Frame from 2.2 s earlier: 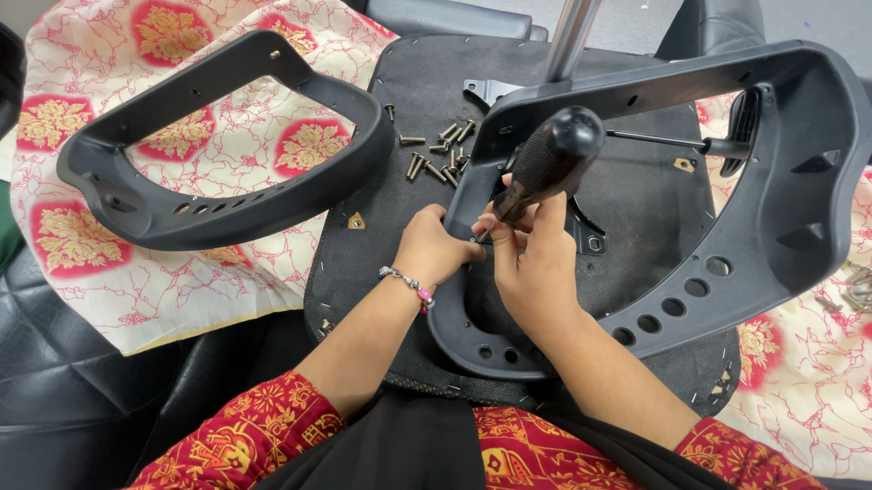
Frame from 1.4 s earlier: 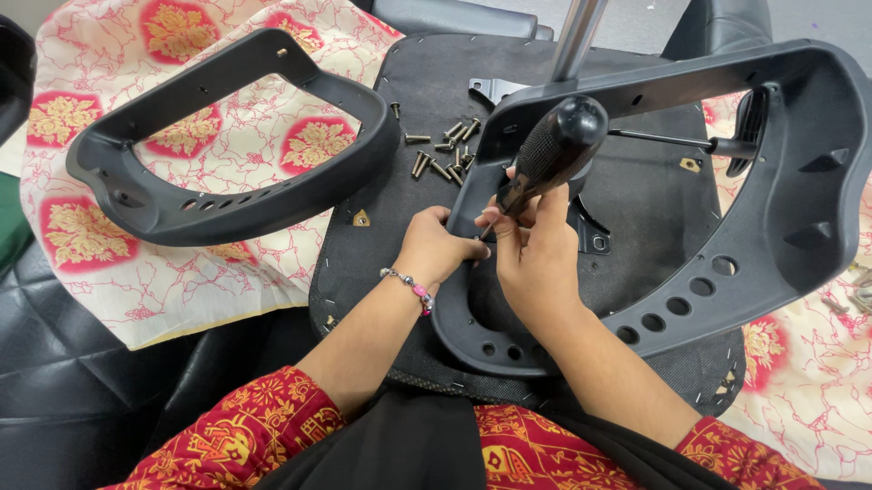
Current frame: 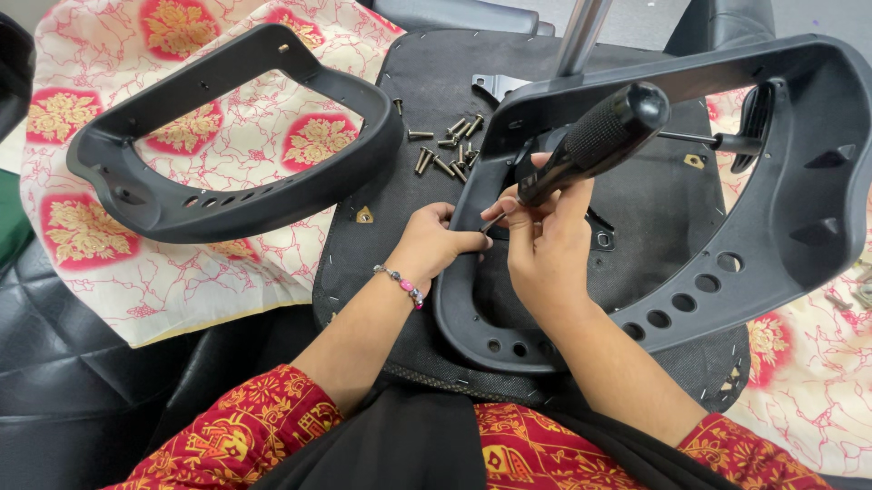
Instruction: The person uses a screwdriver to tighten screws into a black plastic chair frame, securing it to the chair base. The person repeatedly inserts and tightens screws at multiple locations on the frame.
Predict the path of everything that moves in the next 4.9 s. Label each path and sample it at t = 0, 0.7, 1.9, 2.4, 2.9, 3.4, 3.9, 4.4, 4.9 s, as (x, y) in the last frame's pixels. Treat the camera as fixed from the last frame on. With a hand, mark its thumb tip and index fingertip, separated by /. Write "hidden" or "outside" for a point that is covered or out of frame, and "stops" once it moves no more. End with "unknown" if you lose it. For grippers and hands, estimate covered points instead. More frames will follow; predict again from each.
black-handled screwdriver: (586, 147) (495, 135) (533, 138) (471, 136) (533, 120) (525, 137) (633, 176) (718, 189) (723, 200)
black plastic armrest frame: (725, 246) (726, 243) (726, 247) (726, 245) (725, 248) (725, 248) (724, 248) (727, 259) (727, 285)
left hand: (488, 244)/(478, 221) (489, 245)/(474, 223) (492, 246)/(472, 230) (493, 247)/(475, 224) (491, 252)/(475, 230) (495, 245)/(472, 230) (492, 246)/(471, 233) (480, 233)/(461, 216) (482, 208)/(471, 179)
right hand: (510, 196)/(540, 162) (477, 206)/(473, 171) (479, 202)/(502, 152) (470, 201)/(458, 164) (486, 180)/(489, 168) (480, 185)/(492, 175) (555, 193)/(560, 173) (647, 187)/(642, 170) (653, 198)/(648, 181)

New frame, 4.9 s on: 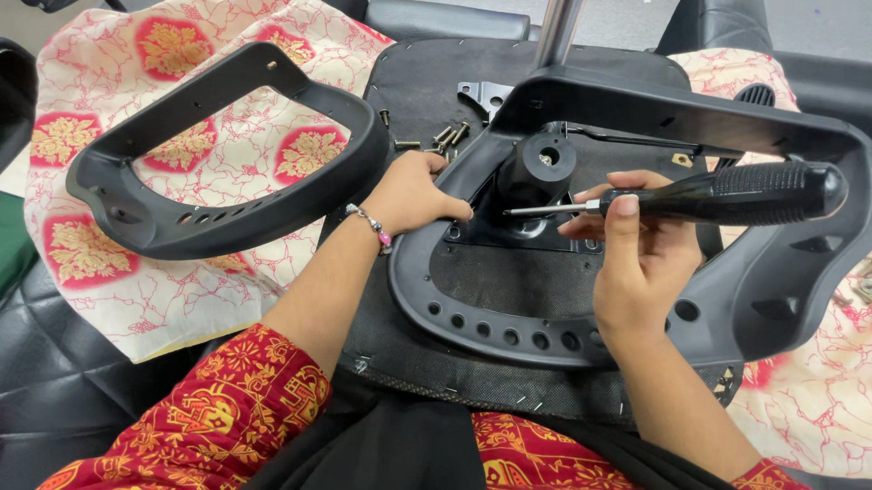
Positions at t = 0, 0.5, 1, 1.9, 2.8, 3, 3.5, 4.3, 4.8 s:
black-handled screwdriver: (695, 197) (682, 197) (675, 197) (696, 288) (700, 237) (706, 242) (710, 260) (707, 252) (708, 251)
black plastic armrest frame: (711, 283) (712, 298) (709, 296) (728, 270) (704, 287) (706, 289) (712, 302) stops
left hand: (465, 215)/(455, 187) (471, 210)/(460, 189) (490, 196)/(483, 130) (539, 159)/(540, 139) (521, 156)/(535, 128) (523, 155)/(537, 127) (538, 144)/(537, 138) (527, 148)/(541, 136) (521, 147)/(538, 138)
right hand: (624, 198)/(621, 181) (615, 201)/(608, 188) (605, 211)/(602, 204) (624, 262)/(649, 221) (641, 212)/(651, 190) (647, 218)/(660, 191) (654, 227)/(673, 198) stops

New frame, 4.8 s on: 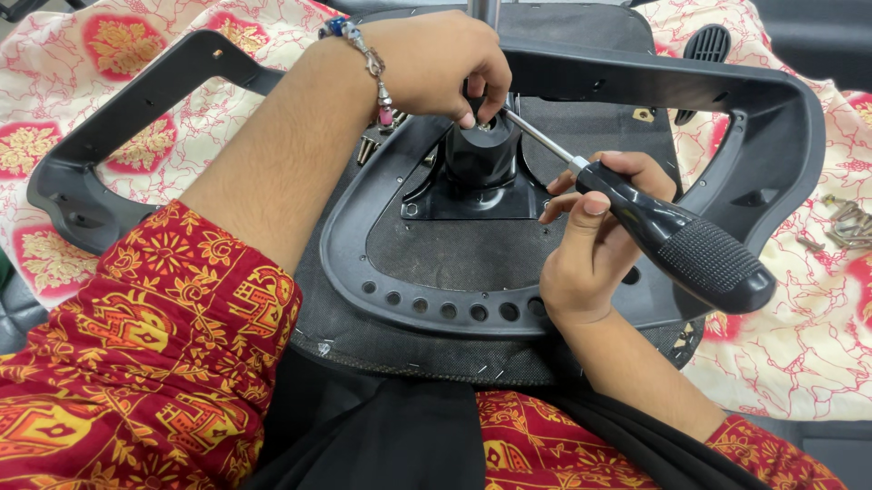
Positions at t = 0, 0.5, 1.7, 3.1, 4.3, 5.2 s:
black-handled screwdriver: (647, 222) (646, 223) (641, 226) (646, 224) (643, 221) (617, 226)
left hand: (461, 125)/(478, 114) (461, 128)/(478, 117) (483, 122)/(476, 120) (483, 129)/(469, 117) (484, 104)/(474, 97) (400, 130)/(386, 107)
right hand: (589, 194)/(613, 164) (589, 194)/(611, 166) (582, 196)/(605, 167) (589, 199)/(612, 170) (588, 195)/(610, 170) (565, 188)/(601, 175)

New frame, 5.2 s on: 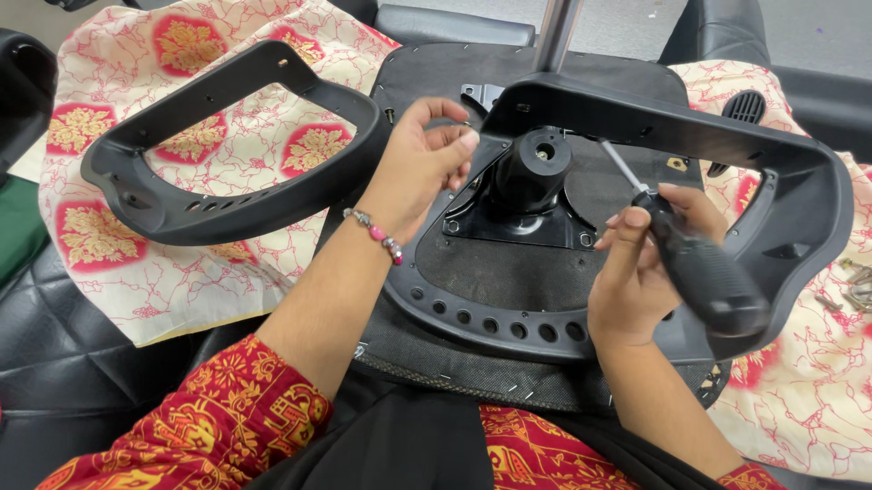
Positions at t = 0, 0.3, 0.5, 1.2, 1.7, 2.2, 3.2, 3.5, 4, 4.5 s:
black-handled screwdriver: (677, 248) (633, 259) (591, 267) (567, 257) (579, 254) (587, 249) (433, 279) stops
black plastic armrest frame: (729, 259) (729, 259) (729, 259) (729, 259) (729, 259) (712, 273) (705, 274) stops
small metal screw: hidden hidden (519, 223) (529, 220) (539, 212) (549, 206) hidden hidden hidden hidden
left hand: (474, 141)/(461, 119) (487, 186)/(478, 172) (513, 223)/(505, 204) (520, 217)/(507, 210) (421, 159)/(421, 151) (389, 192)/(422, 228) (409, 217)/(419, 232) (408, 220)/(416, 234) (403, 221)/(417, 230) (401, 220)/(415, 233)
right hand: (632, 208)/(664, 200) (604, 218)/(629, 197) (555, 232)/(570, 219) (526, 229)/(549, 221) (543, 214)/(566, 212) (554, 210)/(574, 208) (430, 273)/(405, 251) (424, 274)/(402, 254) stops

